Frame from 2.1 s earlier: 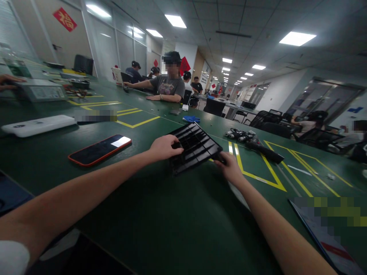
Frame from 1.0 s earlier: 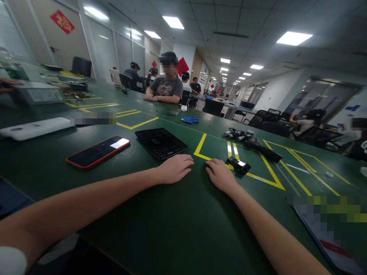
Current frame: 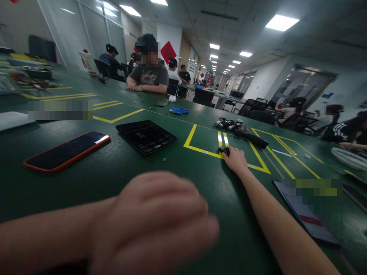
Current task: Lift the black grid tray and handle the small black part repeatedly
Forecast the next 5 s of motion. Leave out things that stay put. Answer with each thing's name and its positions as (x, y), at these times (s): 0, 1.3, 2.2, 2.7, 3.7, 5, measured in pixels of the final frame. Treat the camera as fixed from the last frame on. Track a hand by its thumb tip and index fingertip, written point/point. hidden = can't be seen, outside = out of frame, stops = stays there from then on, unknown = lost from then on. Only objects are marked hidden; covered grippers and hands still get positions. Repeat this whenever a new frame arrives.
black grid tray: (146, 137) (174, 140) (193, 153) stops
small black bracket part: (225, 151) (205, 150) hidden hidden hidden hidden
left hand: (170, 240)/(195, 217) (169, 141)/(162, 139) (182, 145)/(180, 145) (177, 141)/(174, 148) (181, 150)/(180, 154) (180, 153)/(181, 151)
right hand: (224, 153)/(227, 148) (205, 153)/(205, 146) (191, 160)/(186, 149) (191, 161)/(185, 154) unknown

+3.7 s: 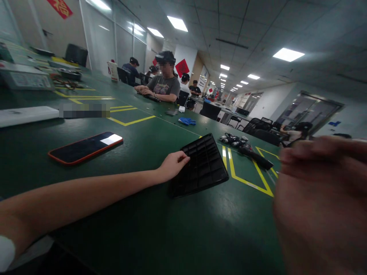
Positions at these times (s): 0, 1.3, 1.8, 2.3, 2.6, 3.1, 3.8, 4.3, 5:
black grid tray: (200, 165) (201, 165) (200, 165) (200, 165) (200, 165) (168, 130) (163, 130) stops
left hand: (189, 159)/(187, 163) (187, 162)/(188, 160) (189, 159)/(186, 161) (187, 159)/(186, 157) (192, 168)/(190, 158) (167, 132)/(158, 131) (156, 149)/(162, 148) (172, 163)/(171, 163) (150, 127)/(150, 131)

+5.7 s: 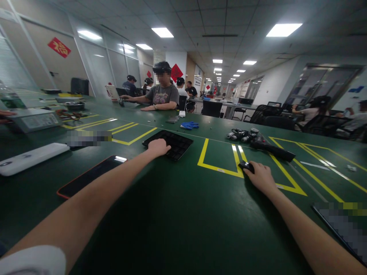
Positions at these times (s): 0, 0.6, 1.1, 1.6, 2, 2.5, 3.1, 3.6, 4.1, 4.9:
black grid tray: (170, 144) (199, 174) (203, 176) (201, 175) (201, 177) (201, 175) (202, 177) (202, 177) (198, 166) (161, 154)
small black bracket part: (247, 167) hidden hidden hidden hidden hidden hidden hidden hidden (242, 175)
left hand: (171, 147)/(164, 146) (193, 176)/(194, 167) (176, 165)/(177, 163) (185, 169)/(184, 166) (187, 169)/(184, 170) (189, 169)/(184, 172) (187, 173)/(188, 175) (180, 163)/(181, 165) (186, 169)/(182, 159) (185, 182)/(196, 175)
right hand: (244, 168)/(247, 163) (203, 183)/(200, 171) (200, 185)/(198, 168) (198, 182)/(195, 168) (198, 183)/(194, 167) (198, 184)/(194, 168) (197, 185)/(194, 170) (198, 185)/(192, 169) (206, 180)/(202, 167) (193, 191)/(194, 174)

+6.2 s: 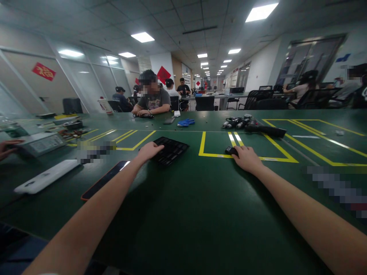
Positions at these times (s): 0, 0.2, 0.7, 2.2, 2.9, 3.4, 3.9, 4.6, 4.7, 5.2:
black grid tray: (167, 150) (167, 150) (194, 155) (198, 161) (199, 159) (199, 160) (200, 160) (161, 152) stops
small black bracket part: (232, 151) (232, 152) (207, 160) hidden hidden hidden hidden (230, 154) stops
left hand: (163, 146)/(160, 148) (167, 152)/(158, 154) (192, 157)/(191, 154) (189, 159)/(187, 161) (188, 160)/(187, 165) (182, 158)/(182, 156) (191, 164)/(187, 157) (174, 157)/(182, 148) (188, 169)/(198, 161) (197, 175)/(201, 167)
right hand: (233, 154)/(234, 148) (232, 154)/(233, 148) (200, 164)/(197, 155) (199, 167)/(192, 159) (200, 167)/(193, 163) (199, 166)/(191, 163) (199, 167)/(192, 156) (212, 158)/(212, 148) (202, 167)/(202, 156) (196, 177)/(198, 164)

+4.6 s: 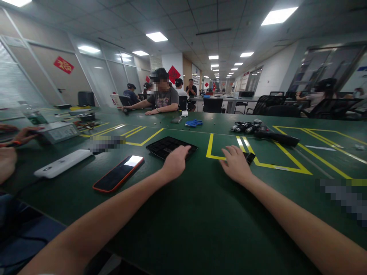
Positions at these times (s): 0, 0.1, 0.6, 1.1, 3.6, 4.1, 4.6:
black grid tray: (170, 148) (170, 148) (170, 148) (170, 148) (211, 172) (210, 171) (209, 169)
left hand: (183, 155)/(191, 147) (196, 168)/(206, 162) (204, 176)/(209, 168) (203, 176)/(208, 168) (198, 175)/(198, 164) (188, 160)/(185, 163) (192, 169)/(193, 166)
right hand: (220, 160)/(220, 150) (209, 168)/(210, 157) (203, 177)/(206, 164) (205, 178)/(207, 165) unknown

